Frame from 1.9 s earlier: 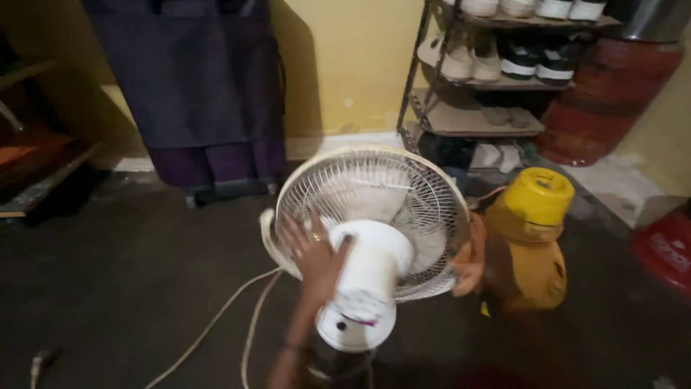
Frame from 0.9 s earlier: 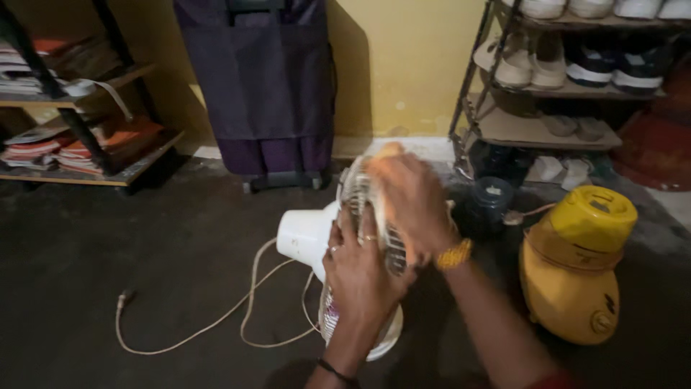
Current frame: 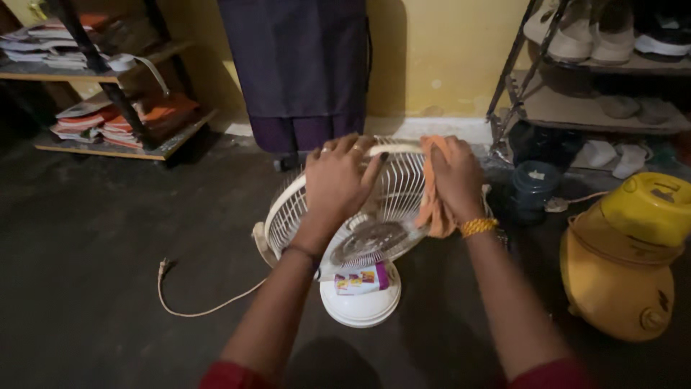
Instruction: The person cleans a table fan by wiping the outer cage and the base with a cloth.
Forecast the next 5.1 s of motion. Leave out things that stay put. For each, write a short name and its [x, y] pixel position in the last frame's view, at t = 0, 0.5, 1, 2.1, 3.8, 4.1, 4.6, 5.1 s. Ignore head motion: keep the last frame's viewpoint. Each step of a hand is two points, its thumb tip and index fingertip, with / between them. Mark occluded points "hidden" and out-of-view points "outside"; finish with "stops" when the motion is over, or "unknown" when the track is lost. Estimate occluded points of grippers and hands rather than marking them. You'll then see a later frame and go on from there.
white table fan: [354, 221] [344, 210] [347, 203] [356, 211] hidden [355, 208] [357, 215] [349, 210]
orange cloth: [434, 189] [387, 189] [370, 211] [395, 331] [362, 300] [364, 302] [369, 307] [384, 312]
left hand: [383, 160]/[369, 136] [376, 136]/[354, 109] [397, 157]/[369, 110] [376, 198]/[362, 146] unknown
right hand: [433, 146]/[439, 146] [372, 198]/[381, 180] [355, 219]/[365, 196] [392, 298]/[393, 285] [367, 273]/[388, 260] [362, 284]/[370, 260] [366, 288]/[374, 265] [382, 295]/[400, 275]

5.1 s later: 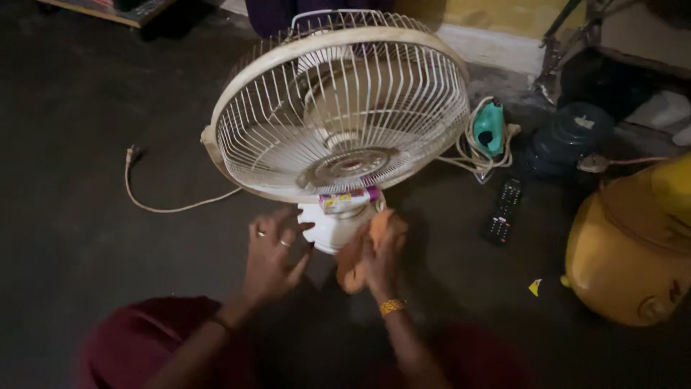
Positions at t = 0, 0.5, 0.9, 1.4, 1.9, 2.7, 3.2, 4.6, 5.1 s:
white table fan: [340, 124] [358, 129] [363, 129] [353, 131] [350, 132] [349, 134] [350, 122] [350, 127] [348, 130]
orange cloth: [363, 251] [329, 224] [309, 216] [394, 216] [342, 264] [321, 227] [292, 204] [348, 253] [409, 204]
left hand: [310, 253]/[308, 222] [312, 236]/[309, 221] [306, 232]/[305, 225] [320, 247]/[314, 222] [323, 247]/[313, 220] [319, 258]/[327, 234] [278, 213]/[287, 215] [315, 257]/[312, 230] [319, 263]/[310, 231]
right hand: [365, 233]/[391, 214] [323, 251]/[323, 234] [318, 247]/[311, 221] [391, 209]/[405, 201] [339, 275]/[345, 254] [323, 261]/[319, 237] [289, 241]/[286, 219] [359, 269]/[351, 267] [416, 198]/[413, 195]

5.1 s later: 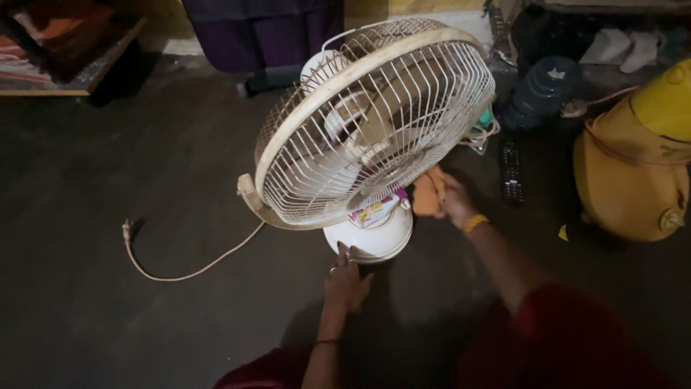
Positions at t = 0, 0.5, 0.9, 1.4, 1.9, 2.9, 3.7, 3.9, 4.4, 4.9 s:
white table fan: [369, 138] [362, 137] [359, 135] [365, 139] [370, 134] [374, 150] [402, 160] [401, 148] [397, 170] [395, 154]
orange cloth: [429, 192] [405, 220] [397, 233] [380, 236] [371, 239] [425, 222] [467, 131] [386, 248] [376, 67] [471, 62]
left hand: [373, 276]/[351, 248] [380, 280]/[354, 248] [380, 279]/[363, 254] [379, 280]/[363, 257] [371, 284]/[361, 258] [390, 275]/[395, 243] [382, 142]/[368, 87] [379, 143]/[367, 91] [348, 135]/[326, 115] [372, 146]/[361, 98]
right hand: [435, 184]/[429, 182] [415, 233]/[411, 214] [402, 249]/[394, 235] [388, 264]/[380, 250] [385, 260]/[376, 248] [431, 254]/[421, 237] [465, 178]/[475, 152] [401, 241]/[387, 226] [347, 139]/[339, 75] [482, 38]/[475, 35]

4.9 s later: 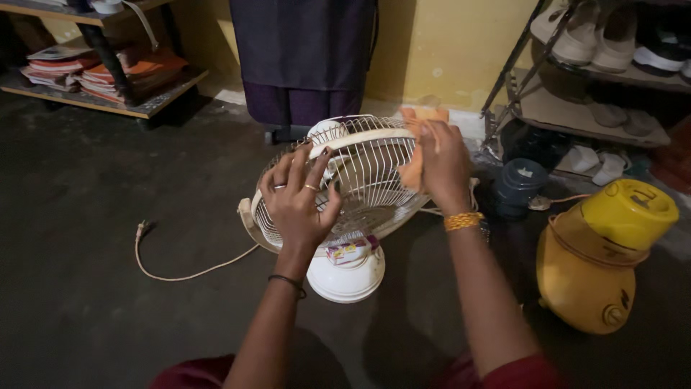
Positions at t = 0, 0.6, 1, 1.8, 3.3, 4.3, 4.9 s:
white table fan: [351, 197] [345, 207] [353, 197] [344, 206] [350, 190] [340, 188] [349, 190]
orange cloth: [419, 146] [347, 117] [433, 151] [337, 131] [246, 239] [335, 259] [360, 257]
left hand: [331, 185]/[327, 152] [334, 189]/[322, 156] [332, 185]/[322, 150] [312, 191]/[288, 155] [279, 258]/[267, 237] [296, 267]/[274, 237] [320, 254]/[312, 232]
right hand: [425, 132]/[424, 129] [346, 154]/[335, 136] [436, 144]/[435, 132] [340, 175]/[330, 131] [250, 275]/[245, 253] [344, 273]/[334, 252] [358, 266]/[373, 240]

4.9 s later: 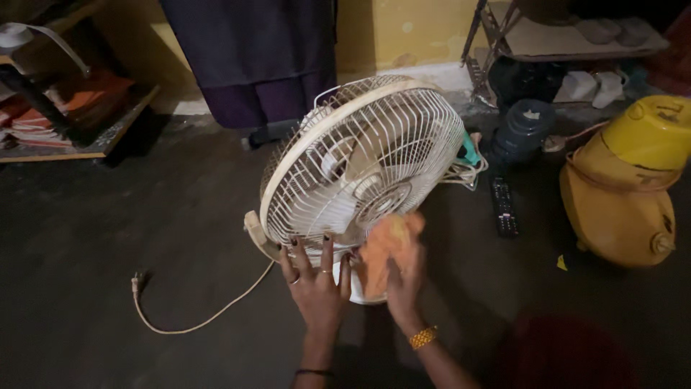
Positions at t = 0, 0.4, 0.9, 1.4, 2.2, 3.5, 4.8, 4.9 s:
orange cloth: [387, 249] [364, 237] [376, 227] [370, 241] [393, 215] [388, 225] [369, 232] [370, 232]
left hand: [343, 259]/[329, 237] [332, 252]/[323, 236] [339, 256]/[324, 240] [335, 263]/[322, 245] [330, 260]/[327, 242] [323, 267]/[318, 246] [322, 270]/[314, 246] [322, 270]/[312, 246]
right hand: [387, 260]/[396, 227] [366, 247]/[376, 218] [383, 230]/[385, 203] [381, 222]/[386, 199] [395, 225]/[387, 201] [393, 232]/[385, 203] [369, 233]/[383, 210] [367, 242]/[382, 215]

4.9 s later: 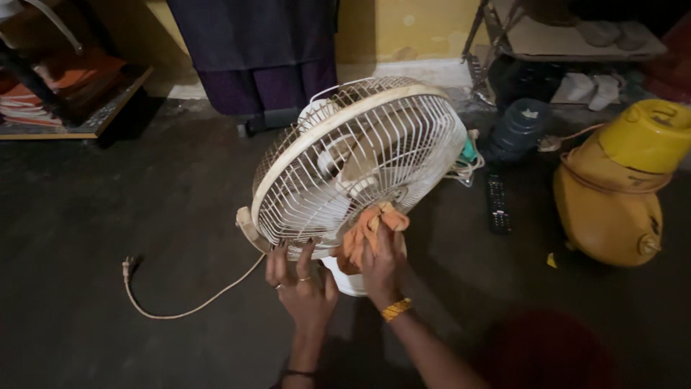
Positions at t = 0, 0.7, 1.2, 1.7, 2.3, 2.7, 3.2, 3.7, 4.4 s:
white table fan: [354, 173] [355, 178] [354, 180] [355, 182] [353, 178] [352, 185] [357, 195] [379, 191] [390, 185]
orange cloth: [369, 229] [408, 206] [385, 271] [346, 187] [372, 242] [366, 165] [443, 190] [435, 105] [401, 90]
left hand: [320, 267]/[310, 243] [318, 268]/[311, 245] [321, 268]/[313, 244] [328, 270]/[314, 246] [324, 272]/[316, 243] [326, 273]/[314, 242] [346, 263]/[315, 239] [413, 121]/[383, 82] [391, 134]/[367, 106]
right hand: [366, 239]/[382, 212] [401, 221]/[401, 208] [383, 282]/[382, 249] [351, 213]/[333, 189] [383, 255]/[367, 238] [384, 196]/[352, 172] [441, 221]/[444, 185] [435, 135]/[438, 98] [403, 133]/[392, 96]

